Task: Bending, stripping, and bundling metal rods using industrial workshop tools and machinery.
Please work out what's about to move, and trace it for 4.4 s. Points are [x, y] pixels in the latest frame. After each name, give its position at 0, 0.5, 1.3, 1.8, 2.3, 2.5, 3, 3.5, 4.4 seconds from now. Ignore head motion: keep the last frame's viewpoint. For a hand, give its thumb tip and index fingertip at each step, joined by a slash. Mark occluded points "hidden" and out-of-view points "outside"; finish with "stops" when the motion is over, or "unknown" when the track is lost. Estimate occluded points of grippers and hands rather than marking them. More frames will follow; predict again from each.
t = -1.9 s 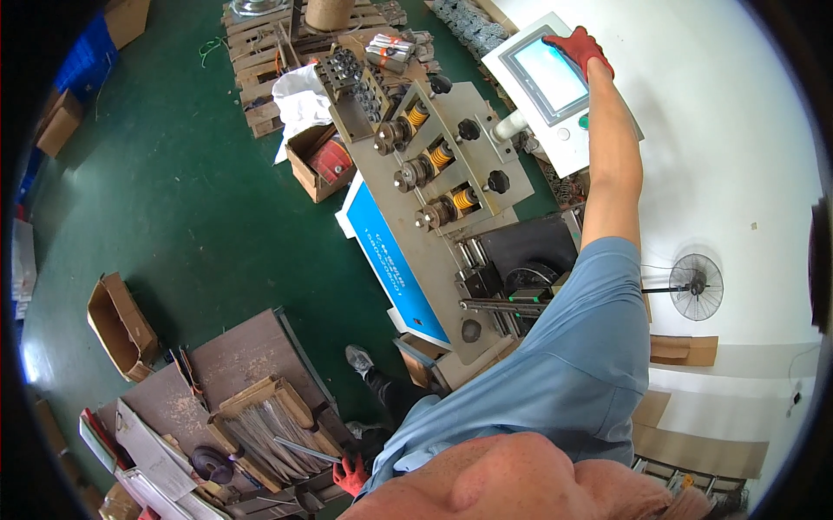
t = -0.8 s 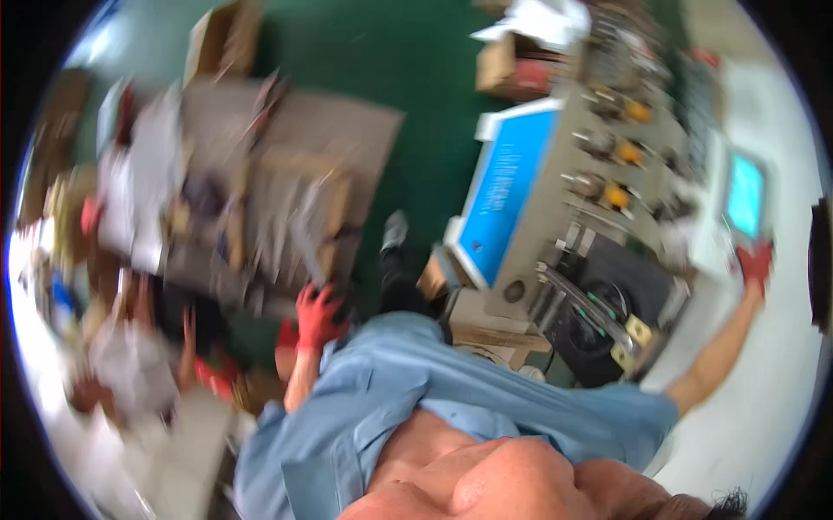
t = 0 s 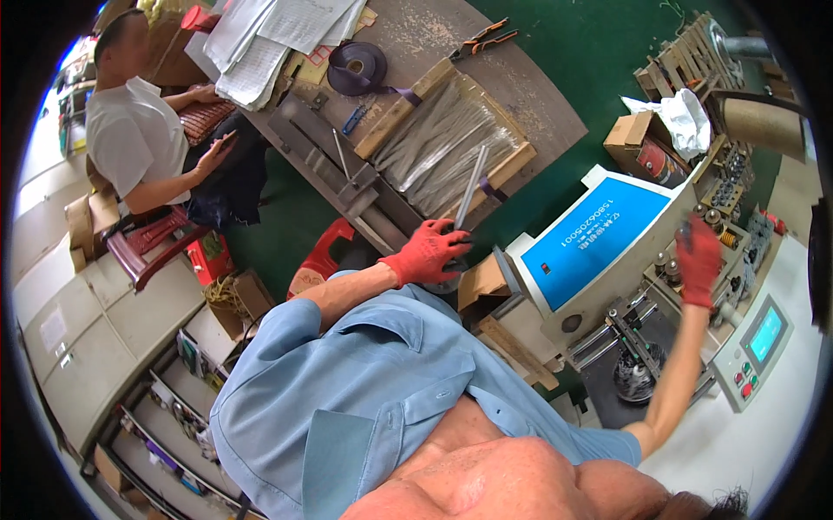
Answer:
length of purple strap: [407, 95] [407, 95] [407, 95] [427, 101] [406, 97] [409, 89] stops
small blue-handled snips: [354, 118] [354, 118] [354, 118] [354, 118] [354, 118] [354, 118] [354, 118] [378, 110] [363, 102]
metal bender lever handle: [470, 190] [489, 186] [517, 216] [494, 323] stops
left hand: [454, 272]/[471, 246] [376, 151]/[379, 126] [406, 74]/[412, 83] [400, 78]/[408, 77] [382, 81]/[390, 80] [375, 77]/[384, 77] [364, 95]/[363, 79] [362, 88]/[373, 56] [356, 73]/[365, 59]
right hand: [686, 237]/[691, 213] [453, 224]/[468, 214] [456, 212]/[491, 215] [516, 190]/[512, 194] [512, 199]/[512, 185] [527, 191]/[536, 185] [549, 227]/[558, 235] [357, 127]/[378, 117] [367, 115]/[360, 117]

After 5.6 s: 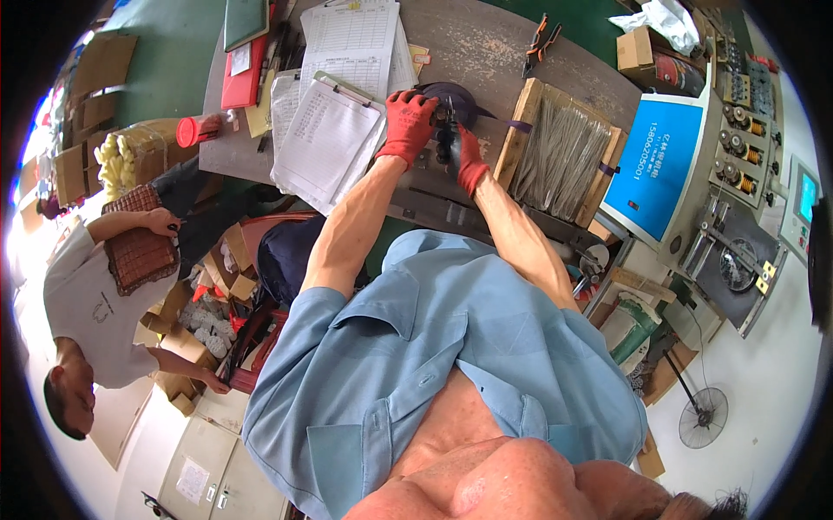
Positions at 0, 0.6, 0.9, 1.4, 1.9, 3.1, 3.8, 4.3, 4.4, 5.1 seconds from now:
length of purple strap: [518, 125] [518, 125] [518, 125] [518, 125] [518, 125] [600, 164] [580, 140] [577, 145] stops
small blue-handled snips: [449, 120] [441, 118] [437, 119] [475, 142] [475, 151] hidden [476, 148] stops
left hand: [433, 117]/[437, 100] [427, 118]/[433, 104] [420, 119]/[427, 106] [407, 118]/[395, 82] [460, 118]/[463, 121] [509, 103]/[515, 97] [569, 151]/[574, 146] [570, 155]/[574, 153] [569, 153]/[571, 152] [562, 151]/[574, 148]
right hand: [453, 120]/[442, 127] [447, 119]/[435, 130] [443, 120]/[431, 132] [467, 152]/[487, 141] [463, 174]/[479, 156] [611, 163]/[610, 159] [571, 156]/[576, 145] [587, 158]/[580, 122] [585, 156]/[575, 128] [600, 150]/[602, 128]

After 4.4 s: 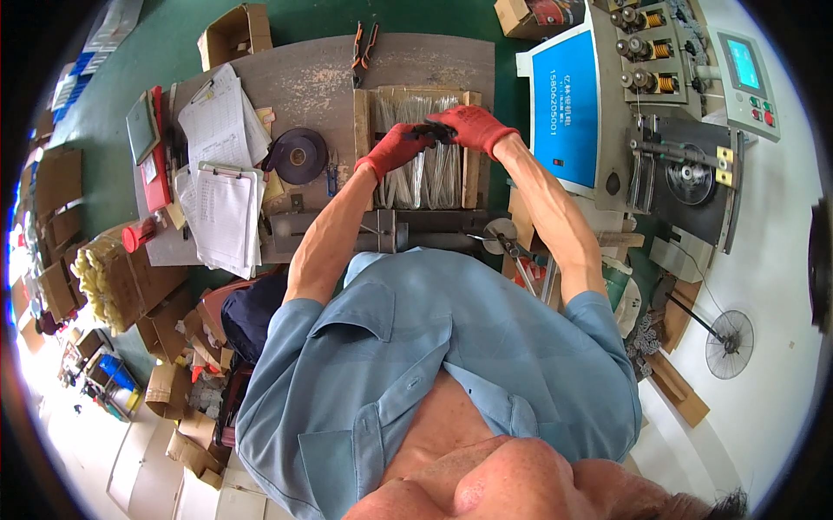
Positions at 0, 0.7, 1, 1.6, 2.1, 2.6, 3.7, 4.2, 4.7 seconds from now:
length of purple strap: [429, 131] [437, 131] [427, 131] [433, 141] [414, 141] [416, 136] stops
left hand: [429, 141]/[435, 139] [423, 141]/[434, 134] [423, 143]/[432, 135] [420, 151]/[422, 135] [358, 174]/[355, 162] [331, 152]/[342, 147] [322, 129]/[326, 139] [312, 125]/[316, 132] [317, 109]/[325, 110]
right hand: [448, 137]/[424, 113] [462, 123]/[456, 100] [442, 131]/[417, 105] [458, 150]/[455, 142] [494, 152]/[497, 148] [519, 136]/[515, 132] [468, 141]/[474, 138] [446, 140]/[454, 132] [439, 130]/[447, 126]

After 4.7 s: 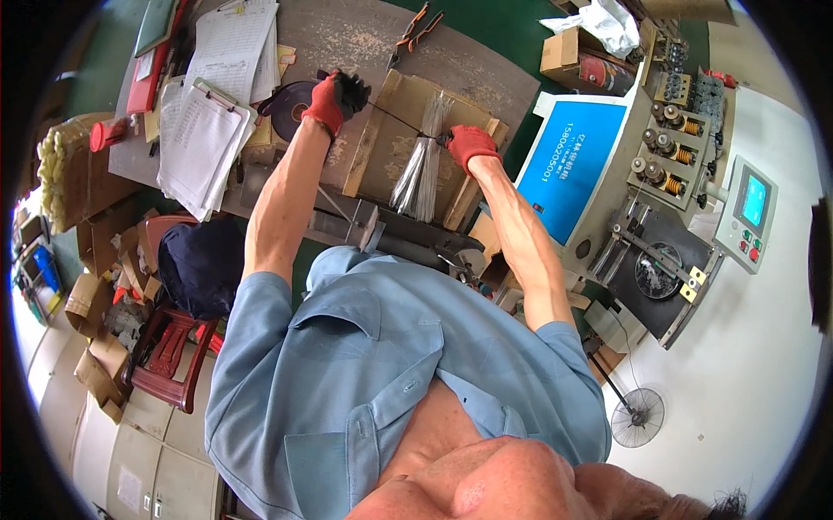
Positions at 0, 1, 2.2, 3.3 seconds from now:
bundle of thin metal rods: [423, 159] [423, 152] [410, 206] [412, 209]
length of purple strap: [428, 135] [383, 113] [372, 154] [401, 152]
left hand: [336, 70]/[345, 75] [396, 121]/[395, 128] [376, 171]/[382, 171] [401, 176]/[410, 187]
right hand: [448, 140]/[456, 139] [447, 125]/[447, 126] [412, 217]/[414, 183] [412, 215]/[425, 189]

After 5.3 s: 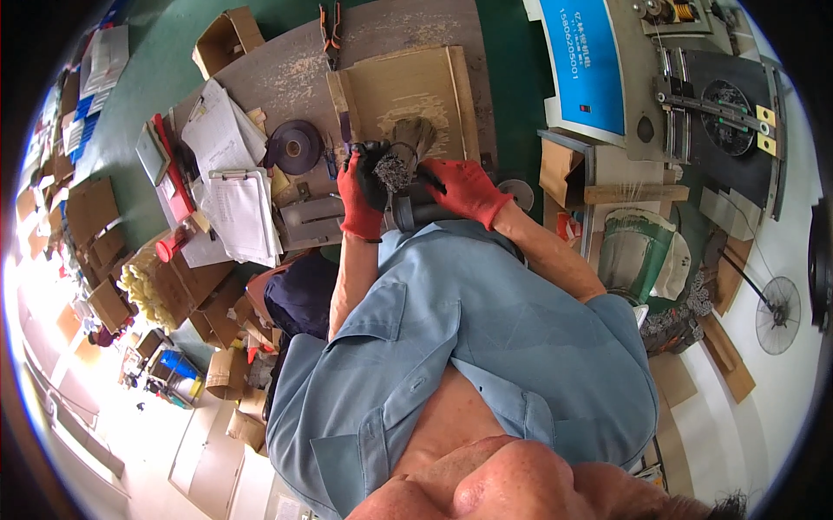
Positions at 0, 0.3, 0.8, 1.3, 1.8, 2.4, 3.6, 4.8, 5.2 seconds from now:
length of purple strap: [351, 138] [349, 140] [358, 115] [389, 95] [437, 112] [412, 94] [419, 126] [411, 124] [410, 144]
left hand: [355, 149]/[371, 143] [353, 146]/[365, 144] [371, 122]/[381, 111] [398, 111]/[416, 110] [421, 123]/[434, 126] [417, 113]/[433, 119] [405, 141]/[420, 116] [395, 132]/[397, 123] [367, 138]/[379, 132]
right hand: [425, 185]/[425, 170] [433, 186]/[428, 162] [433, 183]/[420, 147] [442, 171]/[427, 146] [444, 54]/[425, 45] [431, 91]/[409, 93] [426, 131]/[414, 128] [453, 127]/[444, 115] [471, 147]/[458, 137]

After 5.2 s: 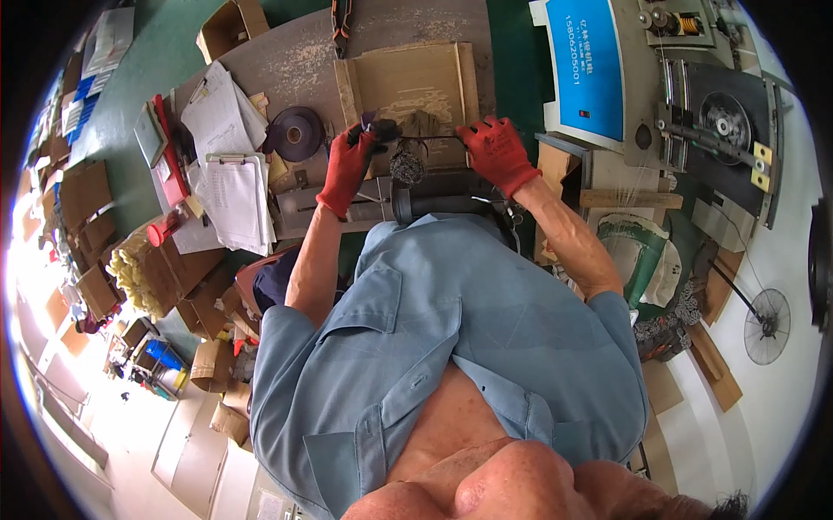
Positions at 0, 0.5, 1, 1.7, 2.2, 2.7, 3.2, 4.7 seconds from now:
length of purple strap: [414, 136] [401, 126] [423, 109] [415, 97] [413, 119] [424, 127] [400, 116] [416, 129]
left hand: [372, 127]/[384, 122] [387, 106]/[407, 117] [421, 116]/[424, 122] [418, 105]/[421, 129] [406, 116]/[420, 121] [402, 136]/[415, 123] [397, 130]/[398, 112] [382, 144]/[384, 140]
right hand: [474, 145]/[461, 133] [480, 145]/[466, 131] [473, 105]/[458, 95] [429, 116]/[418, 96] [447, 130]/[438, 117] [440, 127]/[428, 124] [420, 134]/[414, 118] [437, 129]/[434, 114]

